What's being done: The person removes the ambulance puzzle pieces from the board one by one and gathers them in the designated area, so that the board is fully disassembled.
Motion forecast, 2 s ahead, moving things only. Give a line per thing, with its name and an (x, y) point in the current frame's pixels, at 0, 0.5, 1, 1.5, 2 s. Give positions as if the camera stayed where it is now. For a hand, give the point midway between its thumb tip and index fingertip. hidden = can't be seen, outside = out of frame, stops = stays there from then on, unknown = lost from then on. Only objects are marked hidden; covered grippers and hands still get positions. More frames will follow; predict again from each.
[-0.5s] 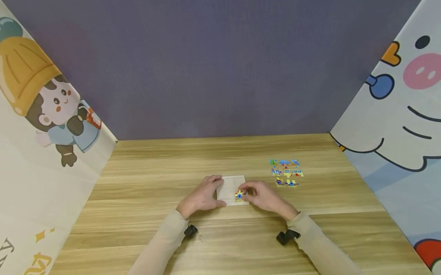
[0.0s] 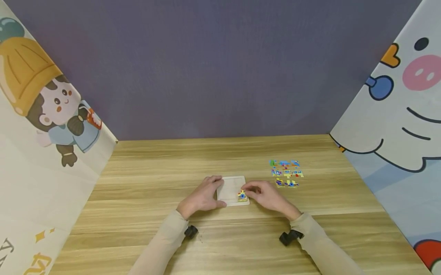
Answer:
yellow and blue puzzle piece: (242, 196) (252, 192) (263, 190) (277, 186) hidden
right hand: (245, 193) (256, 189) (267, 186) (281, 181) unknown

